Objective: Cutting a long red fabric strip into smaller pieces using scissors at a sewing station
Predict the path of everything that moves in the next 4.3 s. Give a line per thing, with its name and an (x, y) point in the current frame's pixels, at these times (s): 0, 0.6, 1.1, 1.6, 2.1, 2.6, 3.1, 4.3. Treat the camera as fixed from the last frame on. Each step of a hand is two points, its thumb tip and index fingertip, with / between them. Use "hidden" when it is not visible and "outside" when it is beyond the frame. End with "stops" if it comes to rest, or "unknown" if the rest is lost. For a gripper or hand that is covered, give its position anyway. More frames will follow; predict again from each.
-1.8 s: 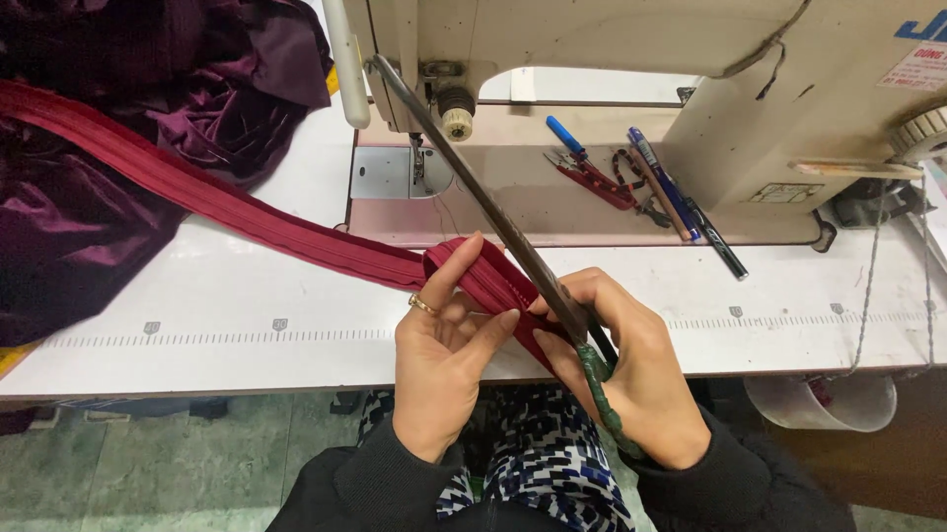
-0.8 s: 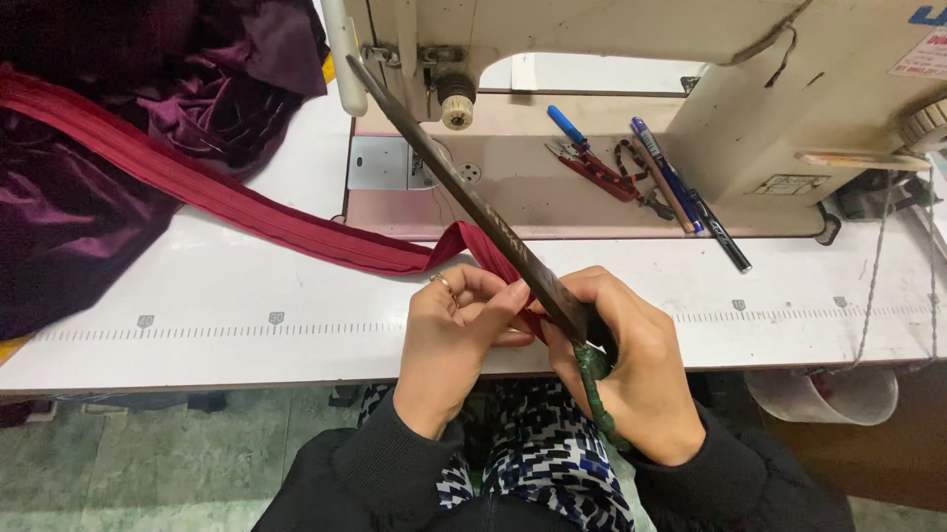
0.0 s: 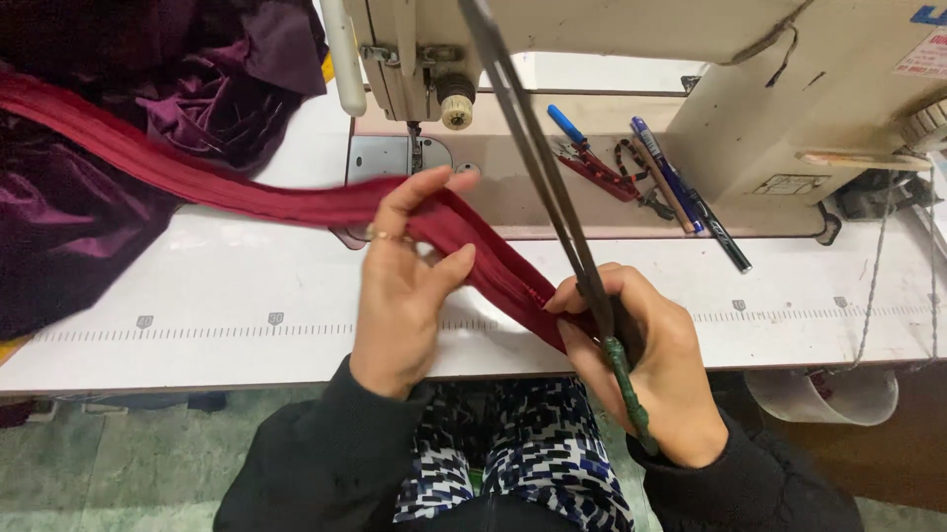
large green-handled scissors: (580, 254) (568, 266) (595, 282) (630, 280) (617, 280) (621, 290) (626, 291) (632, 254)
long red fabric strip: (289, 207) (291, 210) (363, 227) (359, 236) (349, 234) (351, 236) (347, 236) (358, 221)
left hand: (475, 248)/(446, 179) (526, 279)/(488, 319) (568, 278)/(556, 320) (574, 303)/(532, 315) (565, 314)/(537, 306) (565, 317)/(550, 307) (570, 311)/(560, 316) (552, 308)/(563, 291)
right hand: (565, 325)/(559, 305) (577, 322)/(559, 306) (622, 348)/(610, 316) (619, 340)/(612, 317) (612, 335)/(603, 313) (614, 343)/(606, 326) (611, 343)/(603, 327) (598, 309)/(600, 288)

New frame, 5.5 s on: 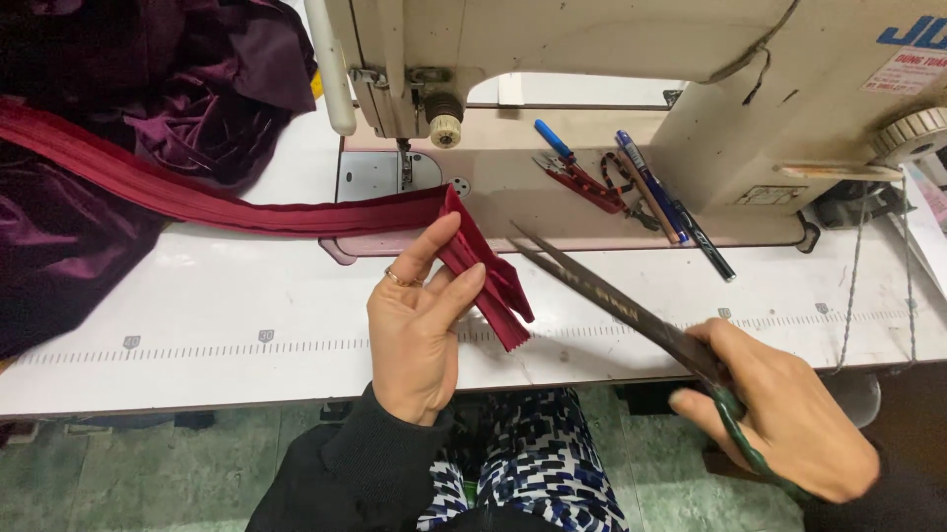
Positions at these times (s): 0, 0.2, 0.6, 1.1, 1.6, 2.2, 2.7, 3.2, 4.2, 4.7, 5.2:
large green-handled scissors: (673, 344) (684, 365) (672, 379) (646, 399) (623, 390) (614, 387) (607, 376) (654, 371) (680, 373) (665, 367) (664, 370)
long red fabric strip: (281, 220) (278, 219) (272, 217) (281, 217) (306, 218) (315, 219) (330, 219) (317, 218) (291, 210) stops
left hand: (480, 275)/(452, 222) (466, 263)/(430, 207) (445, 253)/(410, 195) (459, 240)/(420, 177) (494, 261)/(464, 204) (511, 267)/(482, 215) (535, 280)/(500, 231) (514, 275)/(481, 221) (489, 256)/(451, 200) stops
right hand: (675, 396)/(693, 363) (689, 421)/(702, 384) (679, 434)/(693, 399) (692, 462)/(662, 400) (655, 451)/(624, 381) (632, 446)/(606, 389) (616, 434)/(589, 384) (674, 444)/(645, 414) (679, 437)/(718, 397) (665, 429)/(698, 392) (666, 431)/(698, 394)

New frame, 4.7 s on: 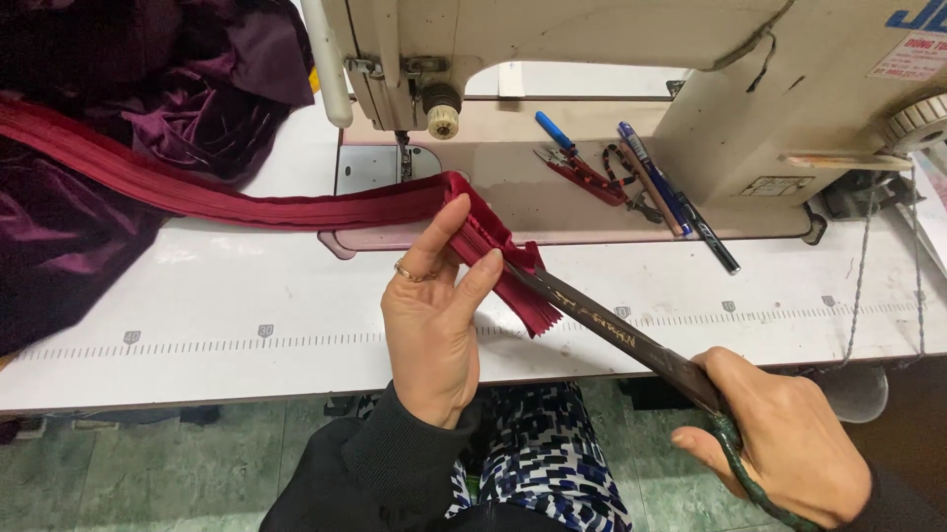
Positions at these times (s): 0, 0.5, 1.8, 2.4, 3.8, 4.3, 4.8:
large green-handled scissors: (673, 369) (673, 372) (670, 364) (670, 366) (670, 371) (650, 355) (651, 360)
long red fabric strip: (289, 214) (289, 213) (302, 217) (309, 215) (314, 217) (308, 218) (306, 219)
left hand: (499, 263)/(460, 204) (499, 262)/(458, 202) (515, 274)/(475, 209) (511, 276)/(467, 212) (525, 285)/(484, 220) (526, 290)/(478, 219) (528, 292)/(476, 221)
right hand: (674, 433)/(708, 395) (674, 435)/(707, 397) (675, 429)/(710, 398) (673, 432)/(715, 387) (669, 431)/(707, 399) (649, 413)/(692, 387) (650, 410)/(693, 396)

